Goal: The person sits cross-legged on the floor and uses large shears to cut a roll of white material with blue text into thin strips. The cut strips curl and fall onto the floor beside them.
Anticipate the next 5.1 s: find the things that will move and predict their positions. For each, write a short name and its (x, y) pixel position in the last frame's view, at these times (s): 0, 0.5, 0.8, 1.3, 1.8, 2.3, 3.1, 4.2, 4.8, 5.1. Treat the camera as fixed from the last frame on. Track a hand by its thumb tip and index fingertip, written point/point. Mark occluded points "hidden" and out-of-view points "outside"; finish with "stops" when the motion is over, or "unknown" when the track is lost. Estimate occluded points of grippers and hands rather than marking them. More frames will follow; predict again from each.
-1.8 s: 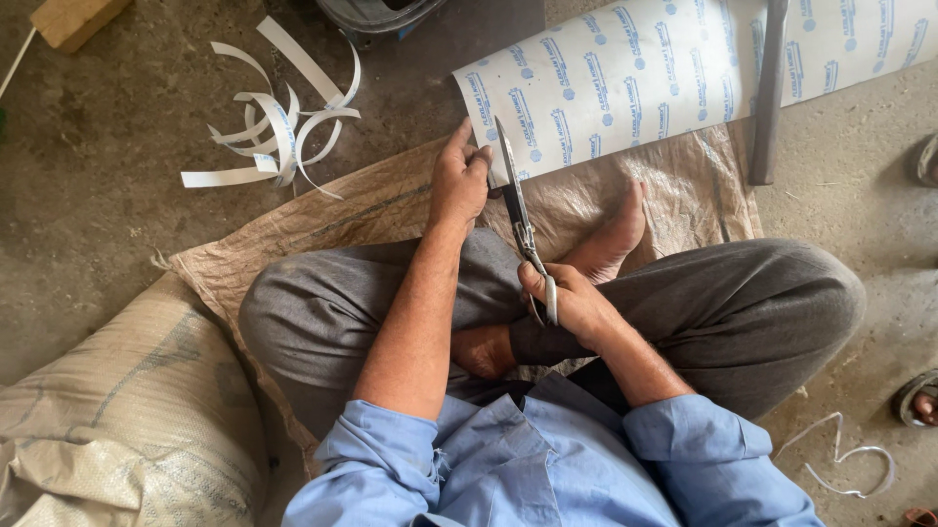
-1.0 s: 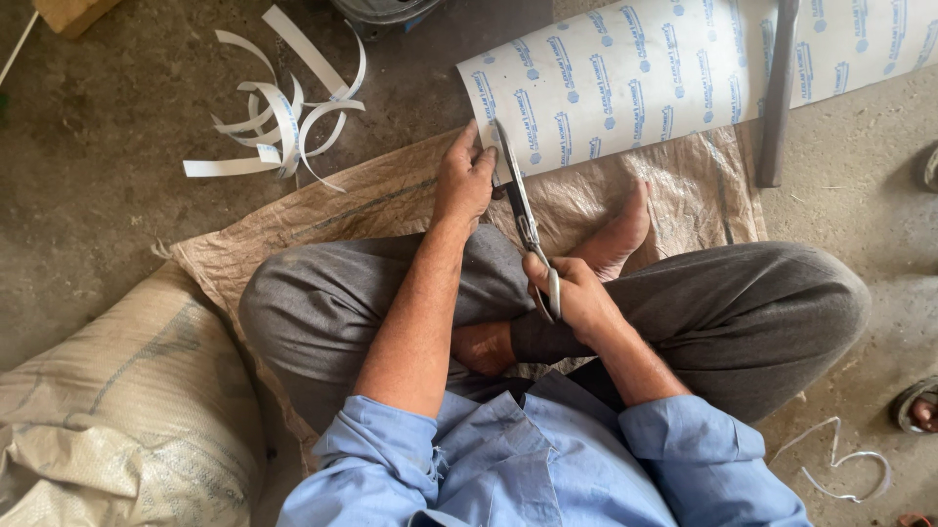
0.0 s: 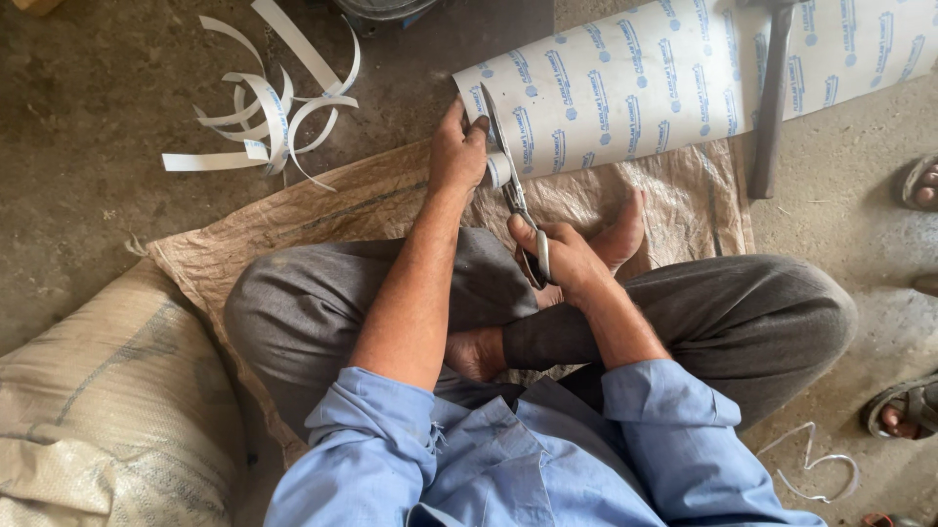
large metal shears: (514, 192) (516, 196) (507, 165) (497, 146) (495, 141) (508, 194) (536, 285) (514, 220) (518, 219) (505, 201)
white sheet with blue print: (689, 73) (686, 73) (679, 67) (673, 60) (671, 57) (688, 72) (714, 75) (695, 63) stops
curled white strip: hidden hidden hidden (472, 103) (471, 99) (339, 75) (261, 17) stops
left hand: (485, 119)/(474, 93) (473, 101)/(460, 76) (472, 96)/(460, 68) (472, 94)/(458, 70) (471, 96)/(455, 71) (342, 63)/(312, 26) (494, 120)/(475, 89) (480, 118)/(466, 96) stops
right hand: (517, 220)/(519, 256) (518, 220)/(523, 256) (509, 192)/(511, 227) (498, 170)/(495, 187) (498, 167)/(496, 191) (511, 238)/(514, 265) (549, 311)/(533, 346) (513, 253)/(510, 283) (515, 247)/(516, 282) (503, 229)/(507, 266)

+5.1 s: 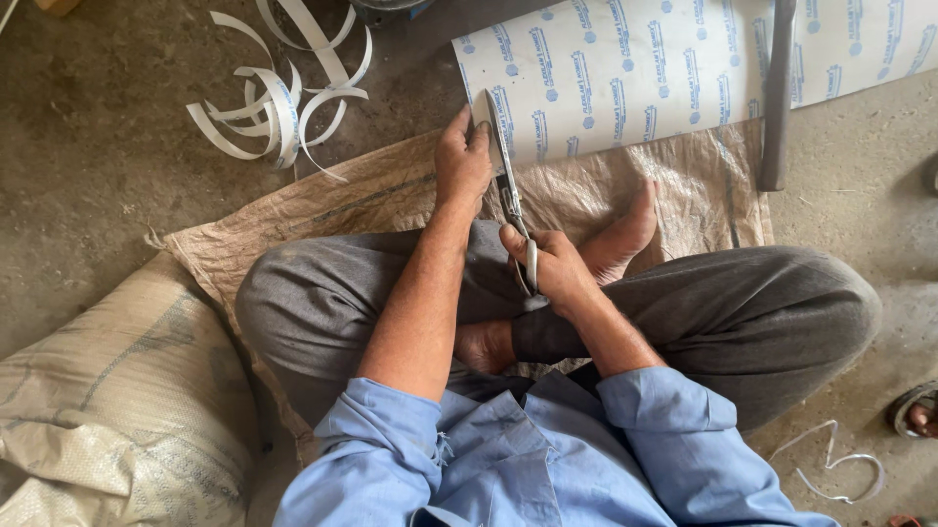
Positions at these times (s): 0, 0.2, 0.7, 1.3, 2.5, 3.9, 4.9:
large metal shears: (510, 201) (511, 199) (506, 184) (504, 168) (491, 132) (524, 234) (521, 219)
white sheet with blue print: (692, 62) (691, 59) (688, 65) (685, 55) (673, 54) (696, 64) (687, 67)
curled white strip: hidden hidden hidden (482, 133) (467, 94) (267, 29) (267, 29)
left hand: (483, 123)/(475, 101) (482, 117)/(469, 98) (480, 106)/(469, 80) (469, 85)/(449, 58) (465, 87)/(447, 56) (491, 117)/(485, 96) (485, 119)/(480, 101)
right hand: (507, 229)/(512, 265) (508, 234)/(517, 268) (502, 211)/(508, 246) (504, 200)/(514, 239) (493, 149)/(497, 187) (527, 267)/(524, 299) (518, 248)/(522, 279)

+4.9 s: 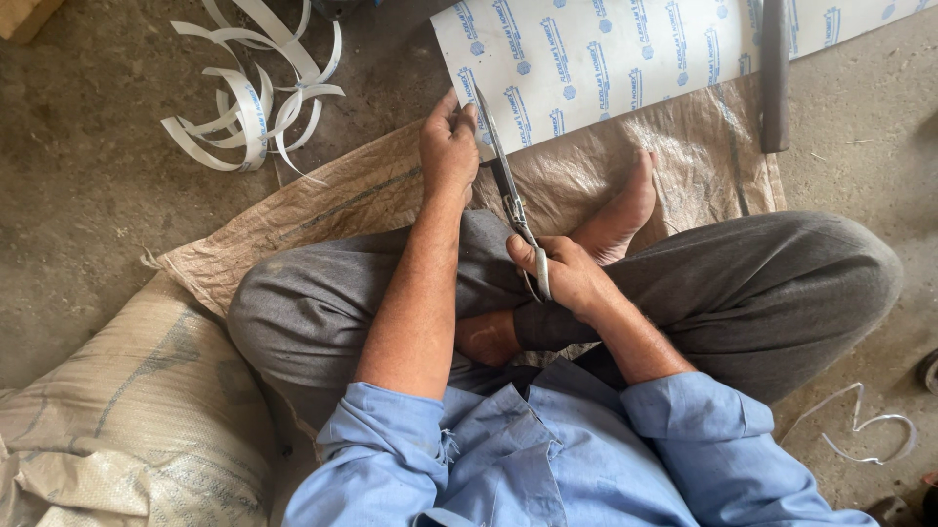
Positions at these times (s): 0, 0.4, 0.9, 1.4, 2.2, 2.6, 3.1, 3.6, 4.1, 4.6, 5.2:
large metal shears: (514, 209) (516, 213) (497, 181) (505, 177) (491, 133) (487, 116) (494, 141) (528, 277) (522, 230) (510, 210) (512, 208)
white sheet with blue print: (677, 32) (676, 31) (660, 37) (677, 27) (663, 20) (667, 14) (680, 19) (680, 19) (689, 23) stops
curled white strip: hidden hidden hidden hidden (462, 79) (465, 78) (386, 64) (332, 105) stops
left hand: (469, 107)/(464, 88) (472, 109)/(466, 90) (467, 119)/(464, 102) (464, 73)/(446, 51) (457, 74)/(443, 52) (461, 76)/(447, 56) (392, 86)/(367, 61) (487, 119)/(446, 91) (477, 102)/(452, 74) (468, 103)/(456, 81) (468, 105)/(455, 81)
right hand: (512, 241)/(521, 271) (512, 247)/(524, 279) (493, 210)/(507, 246) (504, 200)/(514, 238) (481, 160)/(495, 197) (481, 141)/(485, 161) (486, 196)/(500, 213) (550, 309)/(532, 337) (533, 261)/(525, 293) (512, 239)/(509, 271) (510, 242)/(513, 272)

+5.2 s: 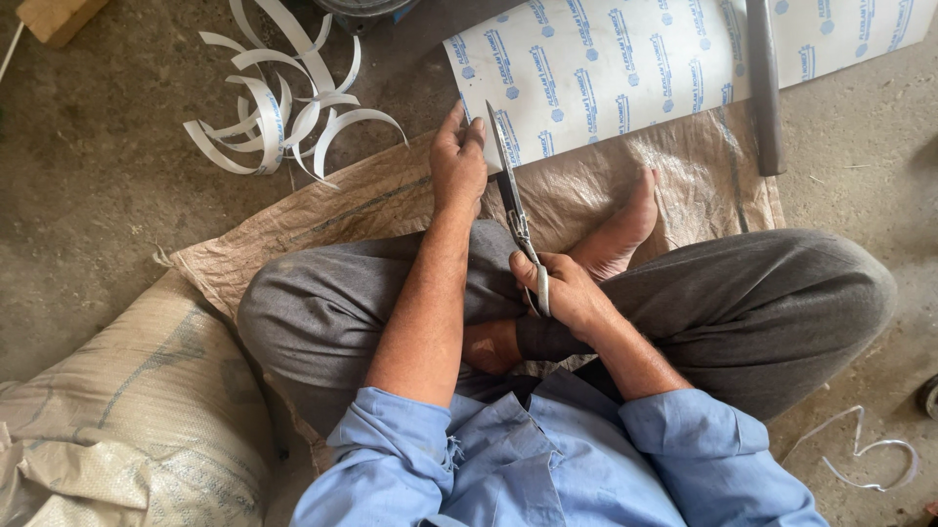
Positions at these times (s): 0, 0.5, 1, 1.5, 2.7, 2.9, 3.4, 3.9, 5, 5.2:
large metal shears: (517, 222) (517, 225) (503, 191) (507, 203) (495, 138) (490, 128) (486, 126) (510, 213) (524, 248) (534, 251)
white sheet with blue print: (689, 48) (684, 47) (679, 47) (673, 52) (663, 43) (665, 43) (673, 59) stops
bunch of curled white strips: (267, 122) (267, 122) (267, 122) (267, 122) (267, 122) (267, 122) (267, 122) (267, 122) (237, 127) (188, 153)
curled white strip: (349, 117) (349, 117) (349, 117) (349, 117) (349, 117) (349, 117) (349, 117) hidden (302, 84) (249, 128)
curled white strip: hidden hidden hidden hidden (470, 100) (469, 93) (464, 90) (371, 86) hidden hidden
left hand: (477, 123)/(465, 101) (475, 122)/(465, 102) (479, 127)/(470, 103) (469, 92)/(450, 72) (464, 88)/(446, 66) (465, 87)/(445, 65) (464, 91)/(446, 66) (367, 123)/(359, 101) (295, 125)/(273, 81) (246, 151)/(188, 83)
right hand: (515, 256)/(518, 286) (514, 256)/(518, 288) (504, 221)/(508, 259) (505, 231)/(516, 267) (485, 156)/(487, 183) (483, 150)/(483, 165) (481, 145)/(481, 161) (512, 249)/(521, 277) (527, 296)/(529, 312) (537, 293)/(539, 317)

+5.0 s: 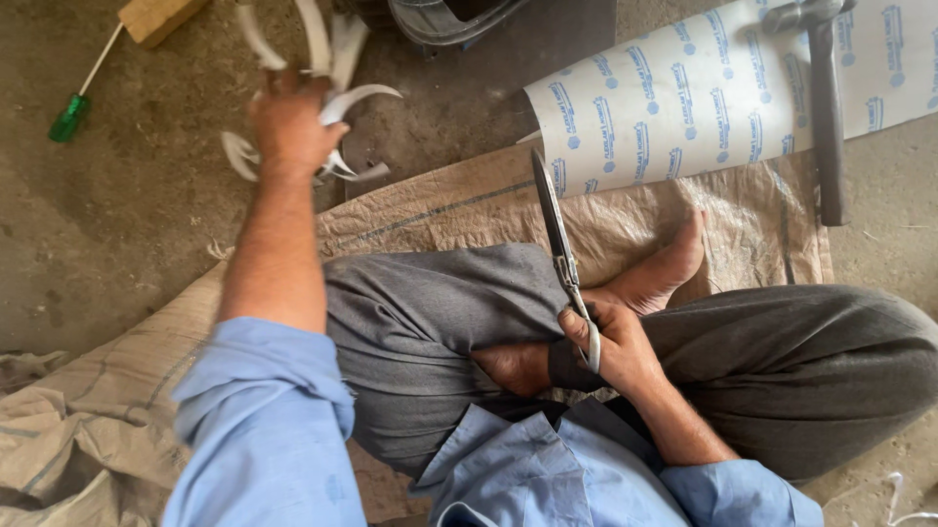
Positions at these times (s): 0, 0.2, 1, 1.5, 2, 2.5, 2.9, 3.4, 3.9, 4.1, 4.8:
large metal shears: (566, 269) (576, 273) (575, 307) (551, 227) (554, 215) (553, 223) (553, 228) (550, 196) (554, 202) (549, 180) (545, 159)
white sheet with blue print: (740, 91) (740, 91) (734, 96) (721, 89) (730, 95) (726, 96) (724, 95) (724, 92) (731, 83) (716, 83) (715, 77)
bunch of curled white strips: (293, 132) (247, 154) (221, 162) stops
curled white strip: (356, 94) (304, 134) (284, 129) stops
curled white strip: hidden hidden hidden hidden hidden hidden hidden hidden hidden (524, 151) (524, 126)
left hand: (348, 134)/(331, 91) (300, 156)/(255, 90) (537, 137)/(523, 110) (522, 124)/(531, 125) (527, 124)/(528, 138) (522, 128)/(527, 142) (522, 133)/(527, 147) (524, 138)/(530, 148) (513, 84)/(514, 98) (508, 91)/(516, 108) (508, 96)/(520, 113)
right hand: (566, 317)/(566, 333) (577, 316)/(576, 339) (587, 338)/(569, 367) (554, 257)/(548, 292) (556, 246)/(544, 284) (553, 252)/(548, 290) (548, 258)/(552, 295) (544, 225)/(548, 263) (549, 227)/(555, 262) (545, 205)/(549, 245) (538, 186)/(543, 218)

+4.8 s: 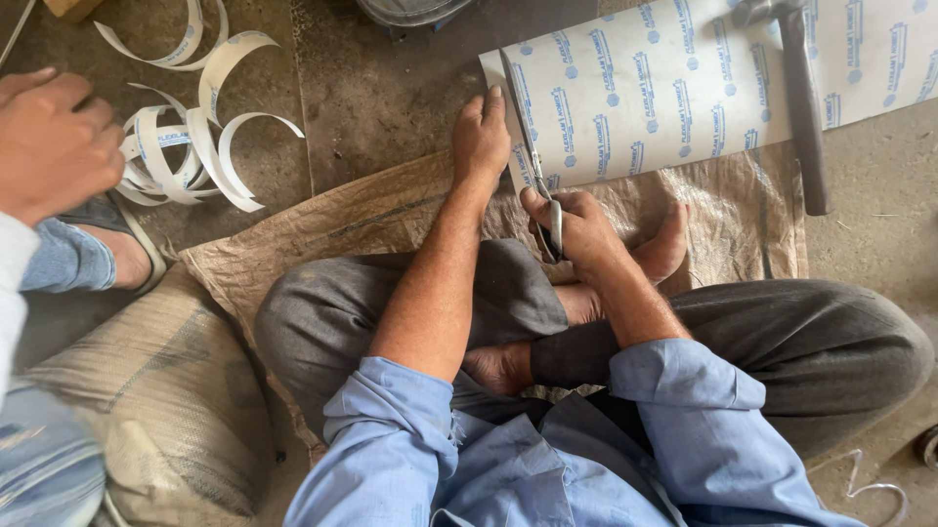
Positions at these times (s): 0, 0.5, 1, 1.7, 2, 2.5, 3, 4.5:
large metal shears: (533, 161) (532, 152) (542, 173) (570, 313) (554, 263) (549, 240) (549, 240) (536, 192)
white sheet with blue print: (718, 81) (723, 77) (725, 87) (748, 111) (736, 109) (729, 101) (732, 100) (727, 87)
curled white strip: (510, 120) (510, 111) (443, 132) (241, 49) (241, 49) (241, 49) (241, 49) hidden
left hand: (493, 88)/(507, 106) (495, 90)/(508, 106) (436, 99)/(435, 110) (539, 141)/(532, 150) (512, 122)/(522, 137) (508, 121)/(524, 139) (507, 123)/(523, 142) (505, 127)/(515, 133)
right hand: (526, 191)/(530, 223) (525, 167)/(519, 183) (541, 213)/(535, 237) (589, 338)/(565, 373) (562, 299)/(549, 327) (549, 276)/(544, 301) (545, 275)/(548, 305) (530, 220)/(538, 256)

